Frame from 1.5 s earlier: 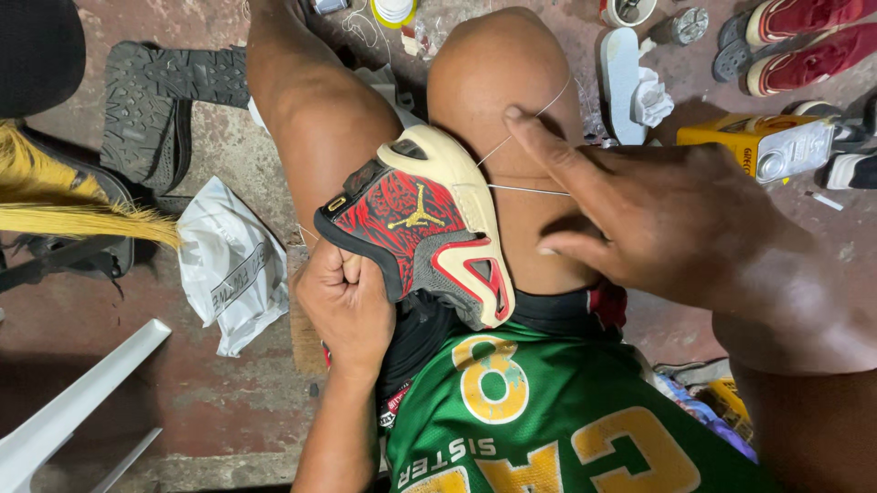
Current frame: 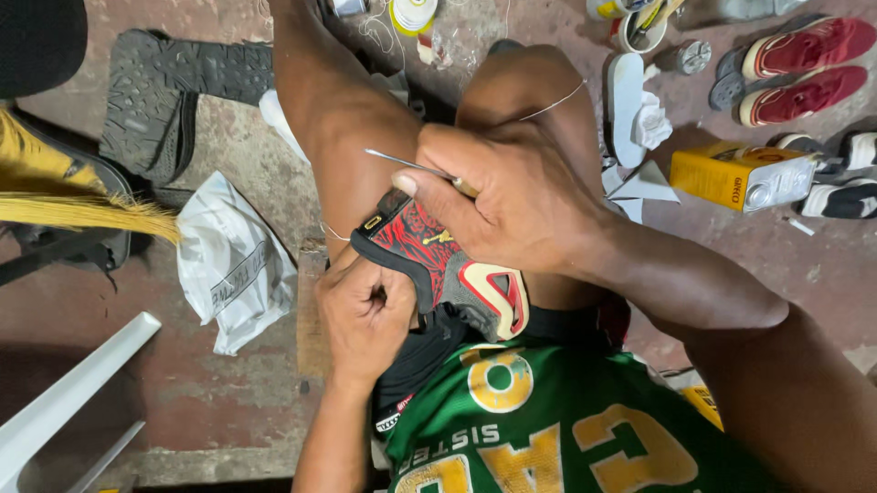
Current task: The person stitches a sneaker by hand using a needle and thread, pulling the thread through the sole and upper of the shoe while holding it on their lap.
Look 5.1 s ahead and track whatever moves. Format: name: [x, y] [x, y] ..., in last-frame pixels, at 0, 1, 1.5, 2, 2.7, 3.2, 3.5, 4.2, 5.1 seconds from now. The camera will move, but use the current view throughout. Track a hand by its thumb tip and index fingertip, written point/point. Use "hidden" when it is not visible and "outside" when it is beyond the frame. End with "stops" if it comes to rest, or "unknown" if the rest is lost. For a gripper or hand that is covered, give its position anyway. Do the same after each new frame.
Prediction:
red, black and cream sneaker: [438, 263] [450, 243] [446, 241] [441, 237] [446, 245] [438, 238] [439, 238] [435, 231] [418, 237]
wooden-handled stitching awl: [441, 175] [593, 182] [574, 169] [579, 132] [656, 219] [515, 239] [503, 224] [494, 215] [464, 208]
white stitching thread: [551, 105] [551, 86] [544, 79] [535, 83] [533, 117] stops
left hand: [401, 264]/[399, 269] [373, 257]/[349, 242] [380, 269]/[348, 254] [354, 249]/[340, 296] [435, 255]/[440, 233] [438, 256]/[445, 234] [440, 258]/[448, 232] [441, 259]/[448, 239] [434, 262]/[442, 241]
right hand: [405, 186]/[450, 184] [590, 128]/[583, 169] [559, 128]/[562, 162] [544, 118]/[553, 160] [670, 184]/[645, 148] [550, 258]/[528, 227] [540, 249]/[515, 215] [548, 250]/[510, 211] [544, 240]/[489, 189]

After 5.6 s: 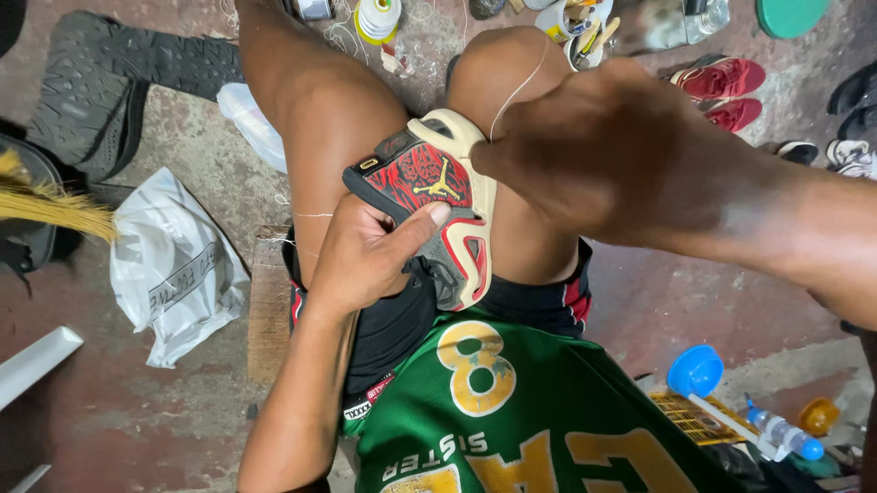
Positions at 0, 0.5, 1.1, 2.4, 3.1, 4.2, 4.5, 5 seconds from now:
red, black and cream sneaker: [432, 199] [443, 212] [454, 204] [444, 194] [445, 195] [445, 193] [459, 195] [510, 192]
wooden-handled stitching awl: hidden hidden hidden [509, 149] hidden [525, 143] [537, 146] [535, 153]
white stitching thread: [518, 90] [531, 93] [389, 230] [303, 203] [535, 68] [524, 83] [526, 94] [534, 84]
left hand: [441, 213]/[449, 203] [381, 230]/[361, 196] [332, 246]/[353, 242] [413, 197]/[443, 187] [412, 209]/[434, 215] [391, 220]/[401, 202] [362, 210]/[351, 194] [528, 168]/[521, 132]
right hand: [515, 173]/[512, 164] [548, 179]/[542, 174] [564, 187]/[543, 165] [544, 153]/[570, 142] [539, 175]/[531, 142] [547, 145]/[609, 126] [564, 150]/[628, 135] [555, 162]/[603, 138]

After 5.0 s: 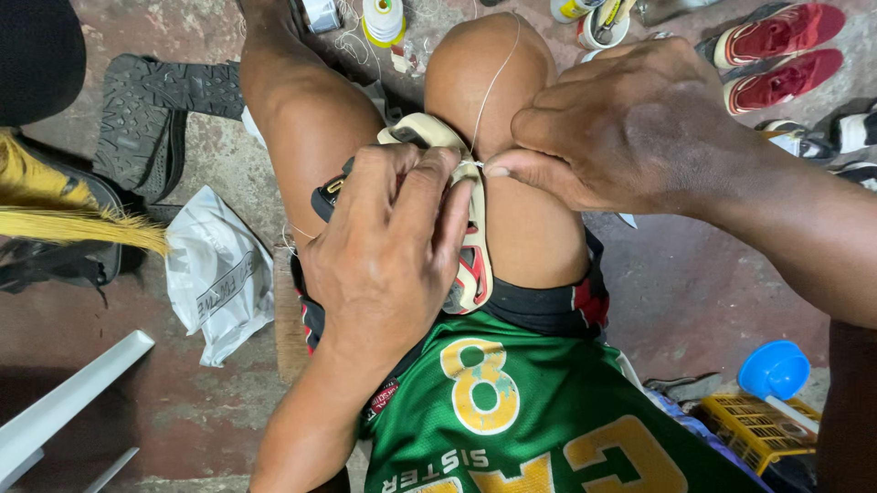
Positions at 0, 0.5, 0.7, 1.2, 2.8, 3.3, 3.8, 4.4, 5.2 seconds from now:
red, black and cream sneaker: [445, 212] [463, 196] [462, 196] [454, 225] [448, 195] [466, 180] [455, 213] [401, 211] [406, 208]
wooden-handled stitching awl: [480, 166] [503, 176] [512, 180] [511, 170] hidden [609, 176] [513, 180] [484, 168] [500, 160]
white stitching thread: [491, 89] [494, 86] [496, 92] [437, 167] [504, 84] [501, 88] [504, 79] [506, 81] [357, 265]
left hand: [465, 184]/[444, 153] [455, 177]/[440, 160] [447, 174]/[439, 161] [418, 171]/[413, 171] [485, 223]/[434, 81] [490, 207]/[426, 61] [406, 204]/[358, 125] [336, 242]/[321, 289] [296, 250]/[288, 243]
right hand: [501, 173]/[551, 143] [505, 209]/[518, 181] [514, 213]/[509, 180] [453, 182]/[450, 159] unknown

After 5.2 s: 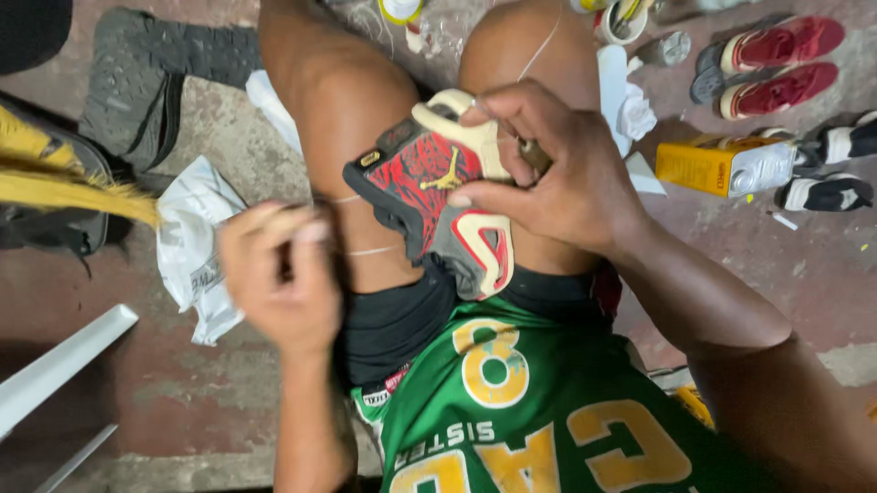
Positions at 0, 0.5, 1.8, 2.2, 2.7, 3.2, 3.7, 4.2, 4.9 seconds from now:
red, black and cream sneaker: [436, 192] [438, 202] [457, 184] [447, 187] [444, 195] [450, 193] [461, 198] [465, 193] [446, 191]
wooden-handled stitching awl: [528, 151] [512, 170] [616, 125] [566, 120] [508, 91] [604, 116] [728, 110] [575, 188] [501, 182]
white stitching thread: [367, 251] [534, 67] [528, 145] [345, 161] [335, 177] [533, 102] [570, 120] stops
left hand: [307, 231]/[299, 223] [387, 209]/[390, 189] [382, 225]/[380, 216] [396, 211]/[387, 217] [397, 227]/[360, 265] [247, 224]/[258, 215] [436, 222]/[427, 206] [435, 211]/[445, 197] [435, 219]/[448, 195]
right hand: [462, 208]/[479, 126] [459, 213]/[472, 130] [558, 140]/[566, 143] [513, 122]/[523, 136] [437, 89]/[470, 119] [593, 37]/[579, 69] [770, 88]/[728, 89] [590, 206]/[581, 171] [539, 207]/[509, 172]

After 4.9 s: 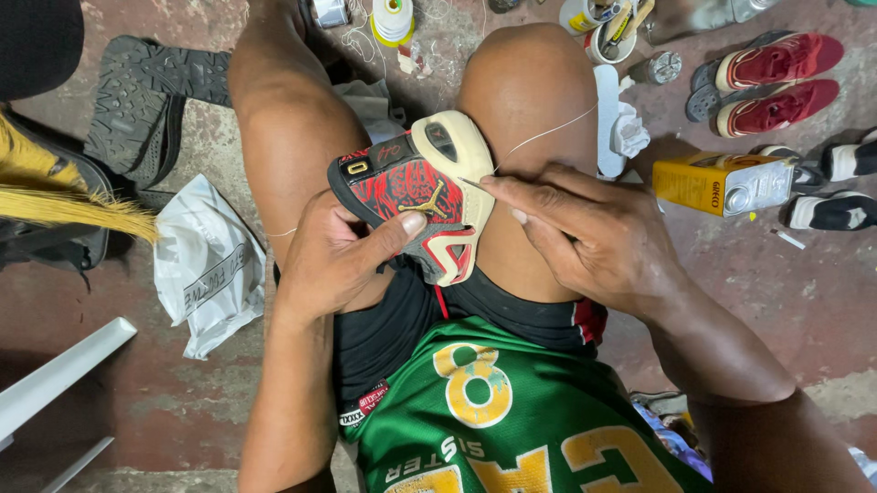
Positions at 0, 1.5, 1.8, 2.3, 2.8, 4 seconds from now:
red, black and cream sneaker: [422, 196] [372, 203] [391, 216] [403, 232] [395, 237] [419, 208]
white stitching thread: [551, 131] [551, 131] [551, 131] [551, 131] hidden [287, 229]
left hand: [417, 224]/[430, 200] [411, 221]/[426, 211] [417, 222]/[429, 208] [425, 226]/[434, 212] [409, 237]/[410, 220] [396, 221]/[406, 206]
right hand: [521, 214]/[488, 177] [526, 197]/[475, 161] [493, 204]/[473, 188] [483, 214]/[491, 214] [488, 207]/[479, 196] [552, 202]/[535, 199]

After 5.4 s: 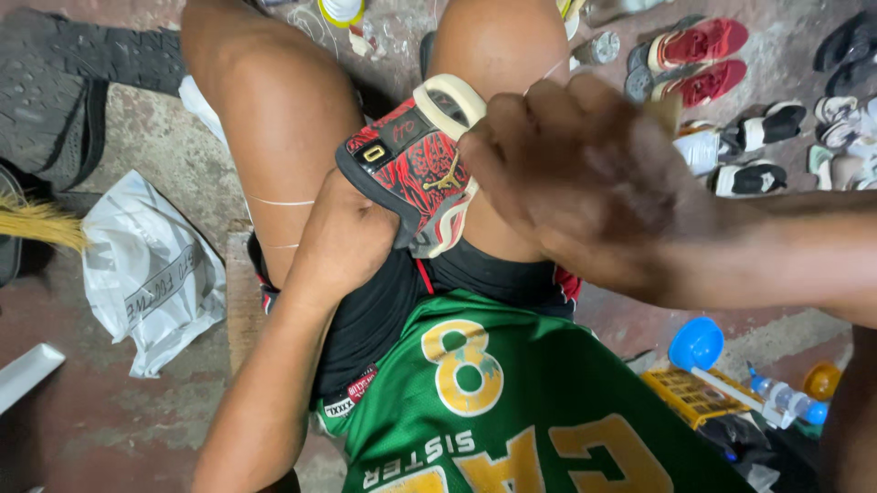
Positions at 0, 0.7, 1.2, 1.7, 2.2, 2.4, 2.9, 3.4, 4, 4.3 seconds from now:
red, black and cream sneaker: [422, 167] [422, 169] [416, 170] [463, 141] [482, 132] [494, 138] [468, 165] [469, 165] [453, 144] [471, 152]
wooden-handled stitching awl: [665, 112] [742, 32] [505, 150] [494, 161] [496, 152] [522, 215] [512, 158] [611, 149] [668, 161] [525, 214]
white stitching thread: [281, 203] [284, 206] [516, 113] [518, 110] [494, 142] [522, 114] [418, 166] [479, 174] [515, 186] [562, 106]
left hand: [398, 202]/[429, 171] [404, 189]/[434, 170] [333, 218]/[340, 202] [472, 184]/[455, 147] [474, 170]/[467, 144] [469, 167]/[465, 147] [433, 146]/[430, 160] [427, 154]/[425, 149] [486, 201]/[490, 98] [521, 218]/[485, 73]
right hand: [530, 184]/[504, 145] [509, 161]/[581, 119] [540, 156]/[558, 126] [514, 164]/[537, 136] [521, 176]/[541, 148] [527, 239]/[517, 214] [485, 197]/[514, 147] [538, 174]/[549, 171] [576, 185]/[589, 180] [495, 194]/[510, 162]

